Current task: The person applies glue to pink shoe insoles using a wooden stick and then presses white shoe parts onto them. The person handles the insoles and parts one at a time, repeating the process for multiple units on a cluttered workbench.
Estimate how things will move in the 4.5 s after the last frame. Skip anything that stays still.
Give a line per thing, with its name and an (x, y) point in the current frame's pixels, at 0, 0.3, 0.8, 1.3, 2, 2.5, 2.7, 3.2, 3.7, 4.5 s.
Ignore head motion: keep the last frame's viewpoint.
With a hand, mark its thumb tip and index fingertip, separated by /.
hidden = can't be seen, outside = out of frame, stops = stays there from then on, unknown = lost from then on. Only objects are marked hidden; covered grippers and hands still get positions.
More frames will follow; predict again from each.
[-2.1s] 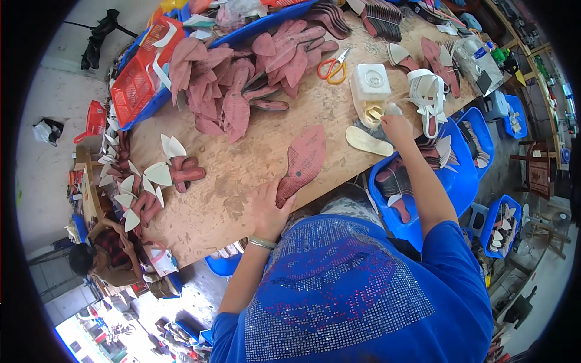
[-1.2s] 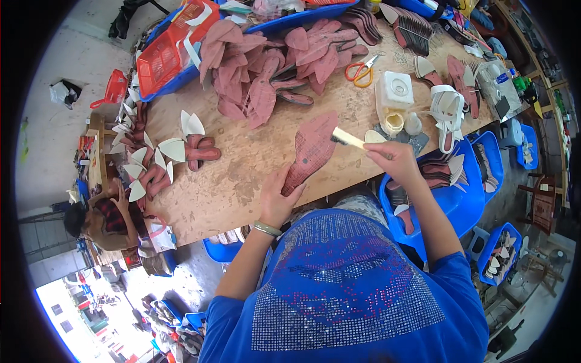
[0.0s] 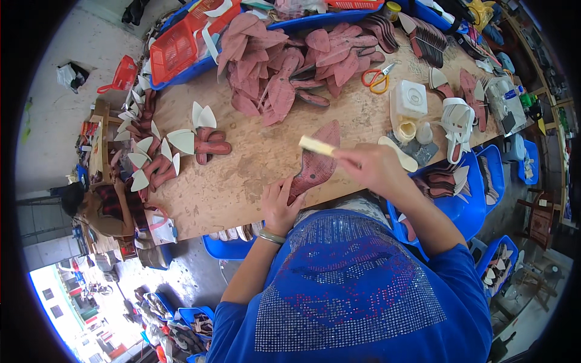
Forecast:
wooden glue brush: (327, 150) (338, 136) (324, 152) (348, 131) (335, 128) (331, 140) (337, 144) (338, 149) (350, 150) (409, 177)
pink insole with white toe: (316, 163) (312, 163) (311, 166) (311, 167) (295, 171) (215, 154) (213, 150) (212, 145) (203, 148) (203, 148)
left hand: (302, 195)/(291, 177) (299, 195)/(288, 178) (295, 197)/(285, 180) (296, 199)/(284, 183) (287, 203)/(274, 185) (218, 171)/(217, 165) (209, 164)/(208, 160) (207, 157)/(206, 153) (233, 147)/(226, 138) (317, 56)/(321, 41)
right hand: (345, 163)/(342, 155) (355, 149)/(350, 141) (342, 165)/(339, 157) (359, 144)/(358, 137) (350, 141)/(348, 131) (345, 152)/(346, 143) (349, 157)/(351, 150) (347, 164)/(350, 157) (358, 165)/(361, 158) (414, 195)/(417, 189)

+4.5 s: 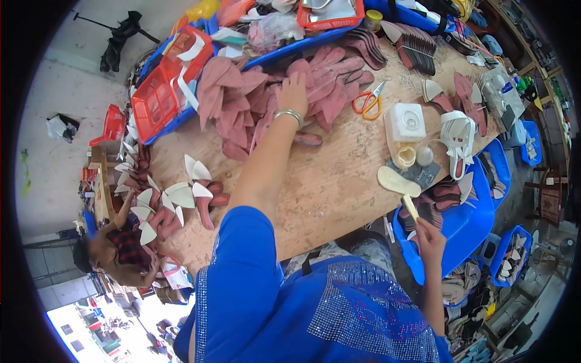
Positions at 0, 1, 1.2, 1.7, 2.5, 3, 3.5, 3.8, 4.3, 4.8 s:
wooden glue brush: (412, 210) (420, 187) (413, 185) (417, 183) (409, 156) (394, 186) (355, 197) (389, 148) (421, 167) (411, 157)
pink insole with white toe: hidden (300, 78) (299, 182) (310, 185) (346, 201) (353, 202) (348, 205) (321, 192) (326, 196) (332, 194)
left hand: (300, 92)/(302, 75) (254, 71)/(269, 62) (289, 158)/(300, 159) (317, 211)/(297, 198) (352, 219)/(353, 208) (356, 220)/(361, 210) (349, 225)/(357, 228) (334, 220)/(327, 209) (324, 228)/(305, 207) (329, 225)/(313, 204)
right hand: (418, 228)/(421, 220) (428, 208)/(430, 199) (424, 204)/(424, 195) (427, 198)/(427, 191) (415, 163)/(415, 163) (406, 202)/(403, 194) (371, 205)/(366, 198) (401, 165)/(398, 158) (428, 176)/(428, 173) (416, 166)/(416, 165)

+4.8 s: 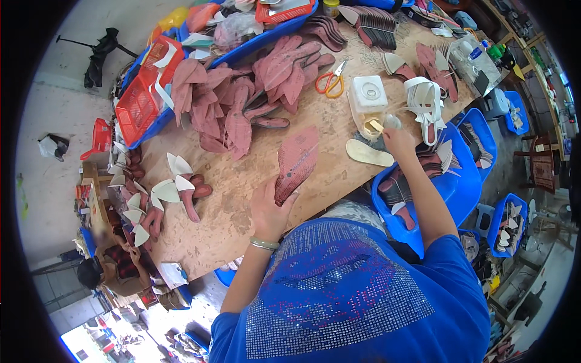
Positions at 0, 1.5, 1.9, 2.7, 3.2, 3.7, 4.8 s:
wooden glue brush: (379, 127) (320, 144) (310, 145) (286, 147) (303, 166) (314, 173) (374, 172)
pink insole with white toe: (295, 165) (278, 187) (269, 187) (240, 204) (198, 221) (194, 205) (186, 210)
left hand: (296, 196)/(278, 176) (277, 213)/(260, 198) (271, 213)/(254, 199) (258, 220)/(240, 209) (213, 217)/(214, 214) (207, 200)/(208, 201) (256, 100)/(252, 91)
right hand: (385, 135)/(386, 135) (333, 154)/(332, 147) (322, 161)/(321, 154) (300, 159)/(301, 151) (316, 172)/(317, 164) (327, 182)/(330, 174) (383, 191)/(386, 184)

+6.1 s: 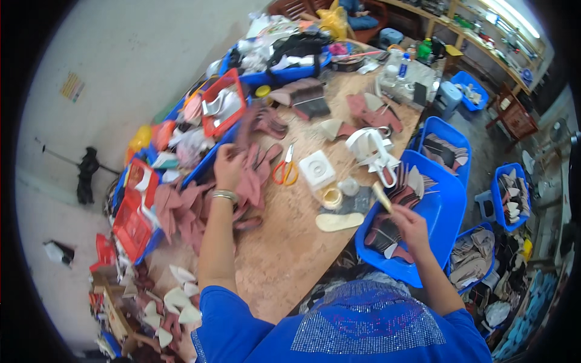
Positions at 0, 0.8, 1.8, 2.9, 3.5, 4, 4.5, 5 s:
wooden glue brush: (384, 199) (286, 201) (346, 205) (333, 195) (314, 212) (276, 257) (320, 170) (337, 197)
pink insole with white toe: (245, 130) (236, 260) (266, 265) (287, 258) (276, 258) (269, 264) (254, 252) (285, 250)
left hand: (243, 154)/(237, 149) (234, 269)/(218, 269) (277, 278)/(282, 270) (297, 271)/(303, 269) (288, 271)/(292, 264) (283, 280)/(287, 274) (272, 278)/(267, 269) (294, 277)/(272, 265)
right hand: (395, 215)/(391, 207) (296, 246)/(294, 216) (358, 219)/(355, 207) (340, 197)/(342, 199) (331, 227)/(327, 215) (299, 250)/(292, 245) (342, 185)/(331, 179) (347, 197)/(349, 198)

